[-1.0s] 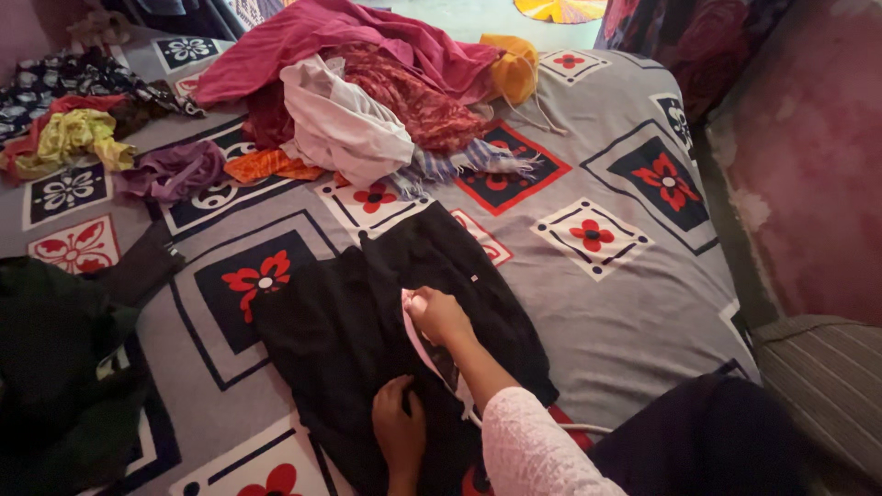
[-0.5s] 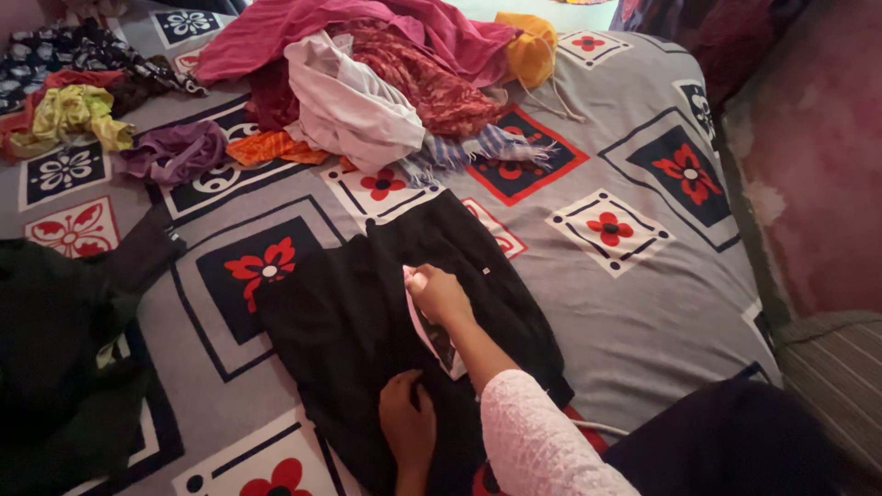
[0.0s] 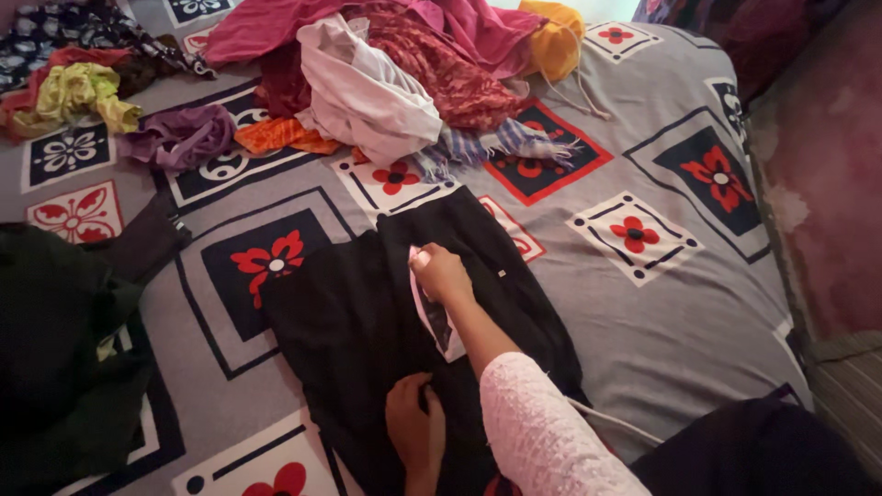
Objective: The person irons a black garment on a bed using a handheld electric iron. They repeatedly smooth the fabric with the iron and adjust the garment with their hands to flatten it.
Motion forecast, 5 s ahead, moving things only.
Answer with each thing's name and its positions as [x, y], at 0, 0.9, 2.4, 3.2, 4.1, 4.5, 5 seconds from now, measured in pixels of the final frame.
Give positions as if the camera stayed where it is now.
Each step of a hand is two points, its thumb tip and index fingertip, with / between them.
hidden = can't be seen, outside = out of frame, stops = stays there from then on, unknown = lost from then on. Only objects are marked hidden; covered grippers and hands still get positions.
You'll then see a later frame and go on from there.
pink and white electric iron: [437, 303] [449, 359] [444, 352] [443, 345] [436, 335] [444, 354] [435, 332]
left hand: [427, 389]/[424, 378] [429, 404]/[430, 392] [427, 410]/[428, 402] [429, 401]/[431, 394] [427, 399]/[430, 394] [431, 406]/[433, 398] [431, 395]/[432, 388]
right hand: [411, 256]/[422, 252] [420, 314]/[431, 301] [420, 311]/[431, 296] [420, 303]/[430, 292] [412, 295]/[418, 284] [419, 313]/[424, 301] [411, 290]/[419, 281]

